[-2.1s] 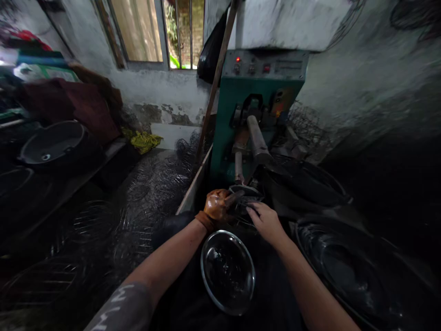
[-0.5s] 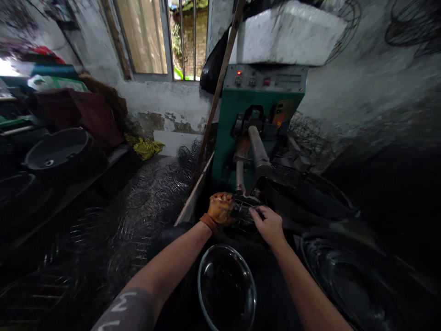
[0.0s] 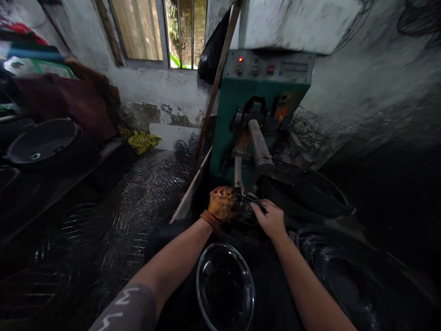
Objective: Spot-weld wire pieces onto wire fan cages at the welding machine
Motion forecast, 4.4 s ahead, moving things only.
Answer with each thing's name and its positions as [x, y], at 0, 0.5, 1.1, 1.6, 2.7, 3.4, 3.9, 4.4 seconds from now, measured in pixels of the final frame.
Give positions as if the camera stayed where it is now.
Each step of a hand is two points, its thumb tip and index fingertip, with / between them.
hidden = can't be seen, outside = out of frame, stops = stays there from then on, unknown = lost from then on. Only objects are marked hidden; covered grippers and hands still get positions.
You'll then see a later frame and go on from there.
round wire fan cage: [246, 208] [247, 207] [245, 205] [245, 204] [244, 204] [247, 205] [251, 209] [233, 208]
left hand: [241, 212]/[236, 198] [244, 209]/[241, 194] [243, 207]/[241, 192] [243, 205]/[241, 193] [243, 204]/[241, 193] [243, 205]/[239, 194] [240, 206]/[238, 194] [221, 202]/[218, 189]
right hand: [253, 203]/[252, 208] [255, 200]/[255, 203] [255, 199]/[256, 205] [254, 200]/[254, 204] [253, 200]/[254, 204] [252, 199]/[254, 204] [271, 218]/[269, 210] [257, 208]/[251, 202]

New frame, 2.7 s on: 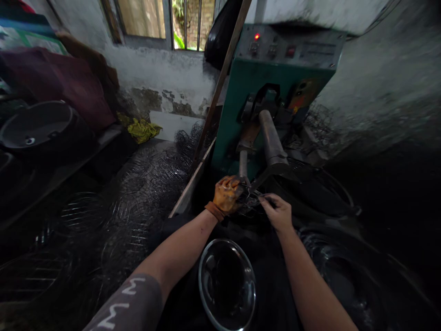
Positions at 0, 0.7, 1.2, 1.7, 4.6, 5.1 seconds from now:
round wire fan cage: [249, 200] [251, 202] [255, 206] [236, 205] [235, 198] [236, 197]
left hand: [247, 201]/[246, 190] [247, 201]/[244, 190] [244, 202]/[242, 190] [224, 198]/[221, 184] [220, 195]/[216, 182] [221, 197]/[217, 181]
right hand: [259, 197]/[260, 201] [258, 196]/[259, 202] [275, 216]/[273, 207] [262, 206]/[256, 199] [257, 197]/[253, 195] [258, 196]/[253, 196]

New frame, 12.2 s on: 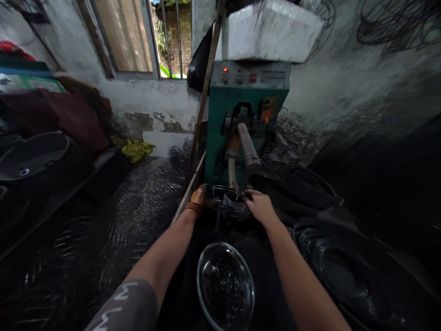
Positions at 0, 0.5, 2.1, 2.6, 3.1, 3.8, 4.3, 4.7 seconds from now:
round wire fan cage: [227, 202] [230, 203] [228, 203] [229, 203] [234, 205] [241, 206] [239, 210] [238, 213]
right hand: [245, 197]/[241, 193] [249, 199]/[245, 194] [248, 200]/[241, 195] [247, 198]/[242, 198] [255, 198]/[251, 194] [260, 207]/[256, 203] [252, 211]/[248, 209] [251, 212]/[246, 211]

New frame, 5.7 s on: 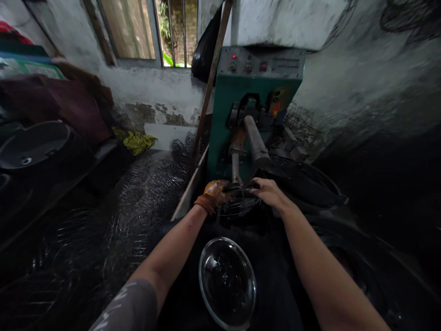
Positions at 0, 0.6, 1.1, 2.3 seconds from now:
right hand: [251, 190]/[246, 187] [248, 187]/[245, 182] [261, 211]/[258, 207] [253, 233]/[250, 230]

